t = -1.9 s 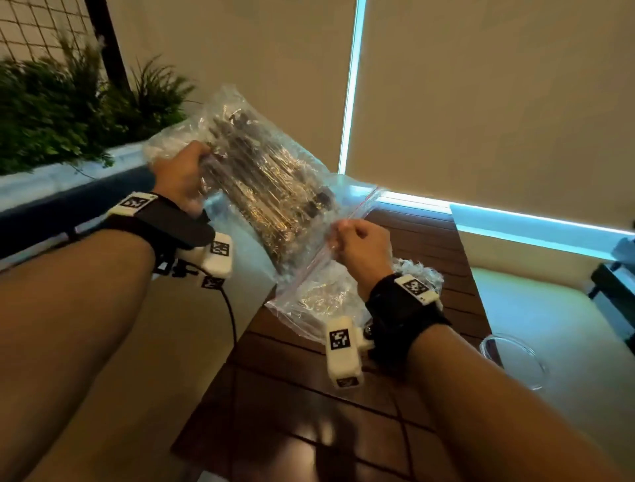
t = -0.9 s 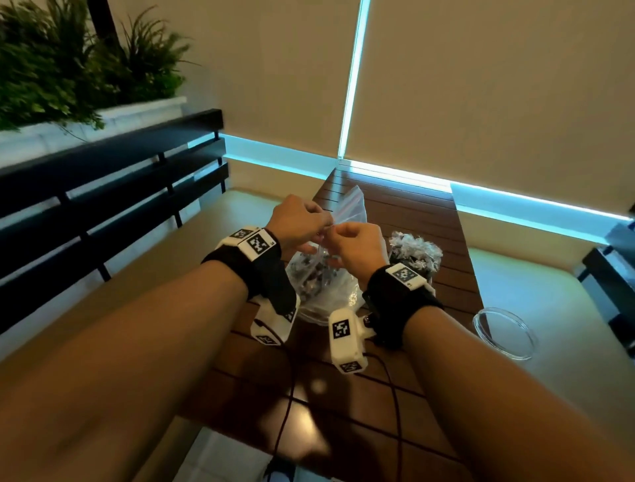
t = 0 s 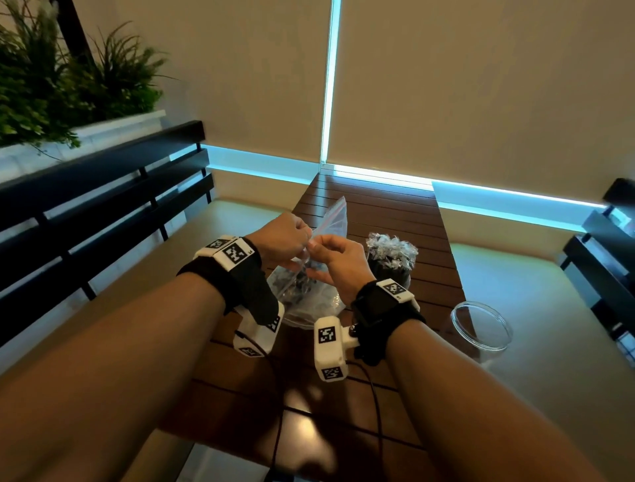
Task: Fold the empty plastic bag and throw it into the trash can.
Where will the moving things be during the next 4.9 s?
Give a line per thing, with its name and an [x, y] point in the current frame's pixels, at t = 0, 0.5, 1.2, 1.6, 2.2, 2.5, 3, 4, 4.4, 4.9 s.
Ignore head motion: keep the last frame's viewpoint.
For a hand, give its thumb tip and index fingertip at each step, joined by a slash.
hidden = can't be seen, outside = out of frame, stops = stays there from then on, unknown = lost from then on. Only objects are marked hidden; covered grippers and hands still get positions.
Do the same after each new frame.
clear zip bag of straws: [303, 273] [308, 281] [299, 280] [296, 281] [297, 285] [310, 280] [331, 310] [340, 315] [340, 312] [328, 298]
clear plastic jar: [474, 338] [474, 338] [474, 338] [474, 338] [474, 338] [474, 338] [474, 338] [481, 343] [418, 351] [419, 324]
left hand: [312, 231]/[315, 239] [324, 242]/[321, 246] [316, 247]/[316, 253] [308, 251]/[310, 251] [305, 262]/[307, 264] [286, 233]/[280, 239] [331, 274]/[321, 285] [335, 275]/[333, 285] [333, 280]/[332, 290] [332, 282]/[320, 290]
right hand: [309, 245]/[307, 248] [312, 259]/[326, 243] [317, 260]/[321, 252] [305, 261]/[314, 253] [314, 266]/[315, 270] [364, 283]/[362, 286] [373, 276]/[378, 283] [445, 333]/[449, 303] [395, 314]/[399, 305] [310, 304]/[325, 305]

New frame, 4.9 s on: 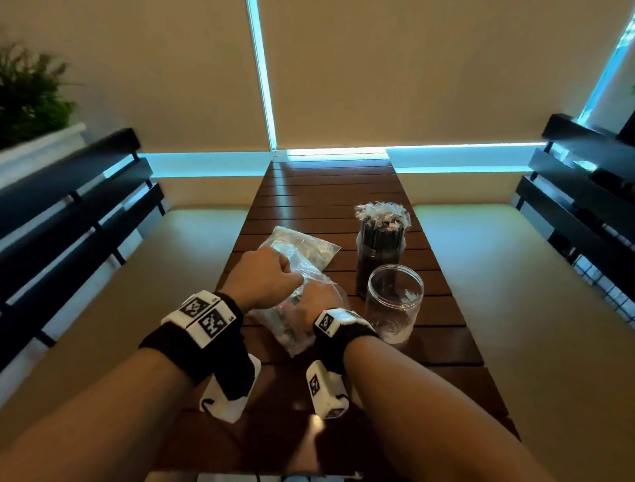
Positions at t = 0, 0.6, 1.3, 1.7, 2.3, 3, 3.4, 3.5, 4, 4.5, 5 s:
clear zip bag of straws: [295, 293] [269, 282] [264, 280] [268, 275] [261, 278] [248, 283] [249, 282] [249, 282] [246, 281] [246, 275] [263, 277]
bundle of wrapped black straws: hidden hidden [314, 279] [320, 272] [315, 267] [323, 263] [310, 266] [305, 264] [300, 256] [317, 222] [282, 180]
left hand: [296, 276]/[284, 288] [298, 305]/[285, 283] [316, 327]/[327, 262] [320, 283]/[321, 270] [314, 295]/[315, 258] [314, 306]/[306, 252] [311, 280]/[312, 273] [309, 279]/[308, 272] [309, 266]/[306, 255] [335, 232]/[328, 238] [318, 192]/[310, 199]
right hand: [280, 302]/[298, 298] [294, 316]/[293, 316] [308, 288]/[318, 268] [297, 281]/[317, 260] [311, 243]/[326, 245] [337, 236]/[344, 233] [314, 296]/[322, 274] [321, 325]/[323, 302] [301, 305]/[308, 295] [313, 311]/[304, 304] [343, 245]/[329, 255]

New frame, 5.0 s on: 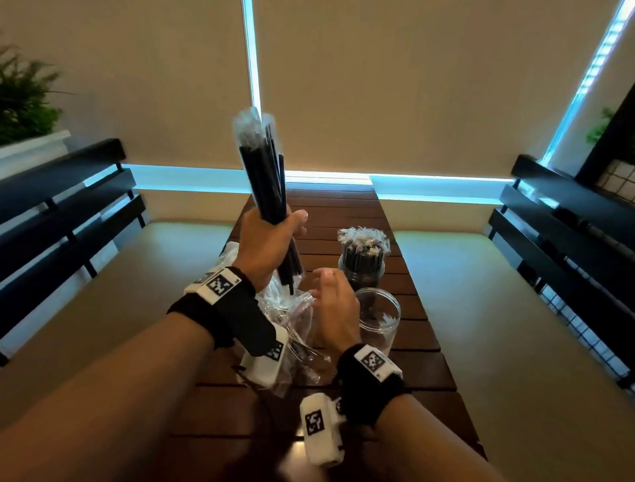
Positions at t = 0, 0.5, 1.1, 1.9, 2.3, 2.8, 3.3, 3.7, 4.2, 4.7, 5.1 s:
clear zip bag of straws: [278, 318] [278, 318] [278, 318] [278, 318] [278, 318] [262, 305] [242, 303] stops
bundle of wrapped black straws: [271, 202] [353, 192] [364, 219] [394, 279] [389, 292] [371, 293] stops
bundle of wrapped black straws: hidden hidden hidden hidden hidden hidden hidden [282, 331] [297, 326] [310, 331] [301, 323]
left hand: [304, 215]/[296, 222] [378, 234]/[362, 240] [363, 256]/[353, 257] [387, 332]/[373, 293] [383, 335]/[369, 293] [315, 302]/[307, 286] [280, 325]/[273, 329] [276, 325]/[272, 326] [274, 319]/[270, 293] [312, 338]/[318, 326] [312, 332]/[317, 323]
right hand: [326, 268]/[312, 276] [370, 230]/[328, 236] [389, 150]/[418, 104] [373, 266]/[379, 270] [364, 299]/[388, 283] [337, 291]/[342, 295] [273, 344]/[290, 331] [281, 342]/[290, 329] [306, 346]/[320, 338] [298, 336]/[311, 339] [314, 285]/[307, 296]

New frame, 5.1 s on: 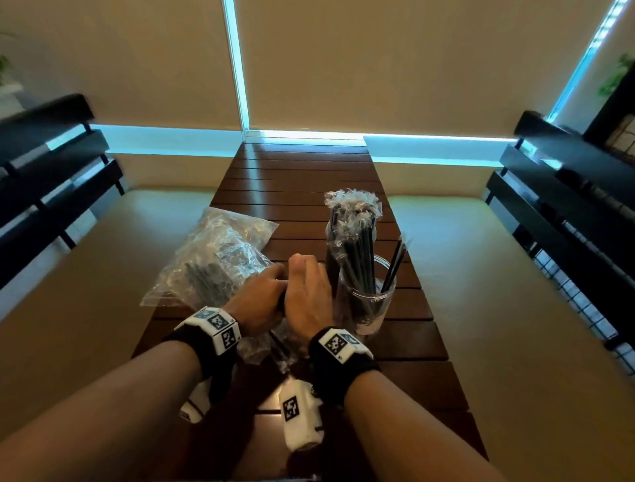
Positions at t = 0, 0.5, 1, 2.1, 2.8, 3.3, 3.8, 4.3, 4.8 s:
clear zip bag of straws: [216, 276] [210, 275] [206, 268] [235, 279] stops
bundle of wrapped black straws: [283, 296] [268, 272] [305, 239] [225, 68] [417, 157] [381, 234] [387, 264] [391, 260] hidden
left hand: [296, 305]/[301, 294] [286, 281]/[277, 280] [337, 239]/[325, 254] [296, 40]/[261, 74] [473, 178]/[436, 148] [397, 228]/[368, 174] [383, 246]/[398, 234] [407, 261]/[411, 224] [257, 283]/[250, 252]
right hand: [295, 255]/[287, 267] [274, 328]/[274, 335] [264, 299]/[266, 295] [334, 163]/[274, 187] [392, 200]/[381, 159] [364, 250]/[368, 236] [365, 274]/[382, 247] [396, 273]/[411, 244] [295, 329]/[292, 333]

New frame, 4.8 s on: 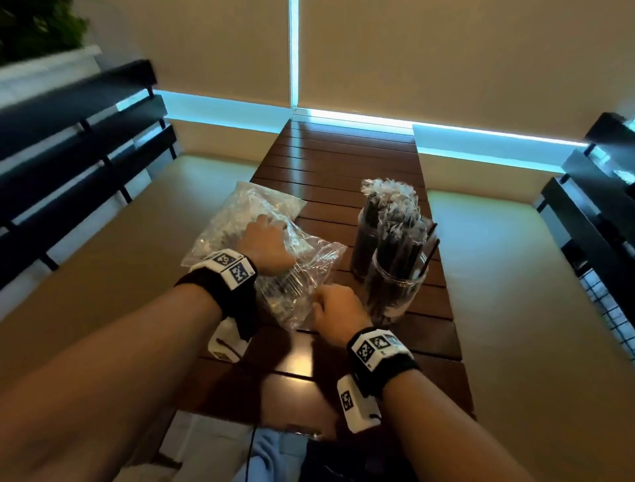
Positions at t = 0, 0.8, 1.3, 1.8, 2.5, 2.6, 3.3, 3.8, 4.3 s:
clear zip bag of straws: [266, 253] [257, 247] [257, 246] [259, 248] [246, 246] [249, 245] [251, 237] [289, 259] [267, 239]
bundle of wrapped black straws: hidden hidden hidden [293, 274] [334, 265] [339, 258] [322, 211] [303, 161] [313, 144]
left hand: [287, 256]/[284, 227] [257, 291]/[267, 250] [270, 288]/[274, 252] [268, 288]/[270, 247] [337, 287]/[346, 271] [342, 269]/[345, 270] [349, 206]/[343, 232] [330, 134]/[328, 150] [354, 119]/[328, 149]
right hand: [316, 304]/[313, 307] [291, 283]/[294, 287] [281, 277]/[288, 284] [290, 277]/[300, 281] [329, 277]/[344, 275] [328, 267]/[354, 267] [333, 335]/[343, 316] [334, 295]/[349, 273] [375, 222]/[335, 233]

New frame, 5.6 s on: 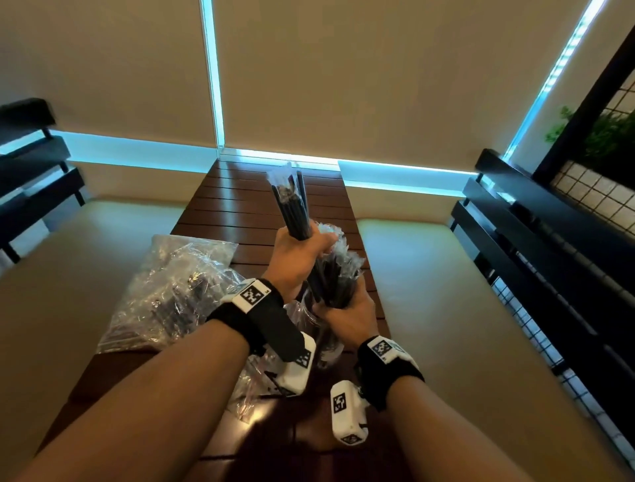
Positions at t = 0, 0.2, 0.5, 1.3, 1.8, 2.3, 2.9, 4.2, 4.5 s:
clear zip bag of straws: [189, 303] [189, 303] [189, 303] [189, 303] [193, 316] [185, 315] [184, 318] [208, 376] [208, 376]
bundle of wrapped black straws: [301, 234] [315, 253] [321, 267] hidden hidden hidden hidden hidden hidden
bundle of wrapped black straws: hidden hidden hidden hidden hidden hidden hidden [309, 252] [254, 216]
left hand: [334, 236]/[319, 247] [342, 265]/[328, 273] [340, 287]/[336, 262] [334, 263]/[323, 220] [270, 367]/[254, 303] [222, 361]/[235, 302] [209, 355]/[217, 309] [225, 224]/[259, 242] [259, 145]/[263, 181]
right hand: [317, 309]/[335, 283] [322, 312]/[339, 285] [313, 310]/[331, 281] [310, 297]/[365, 248] [287, 370]/[287, 363] [227, 360]/[235, 354] [235, 354]/[240, 363] [339, 306]/[354, 313] [263, 298]/[291, 289]

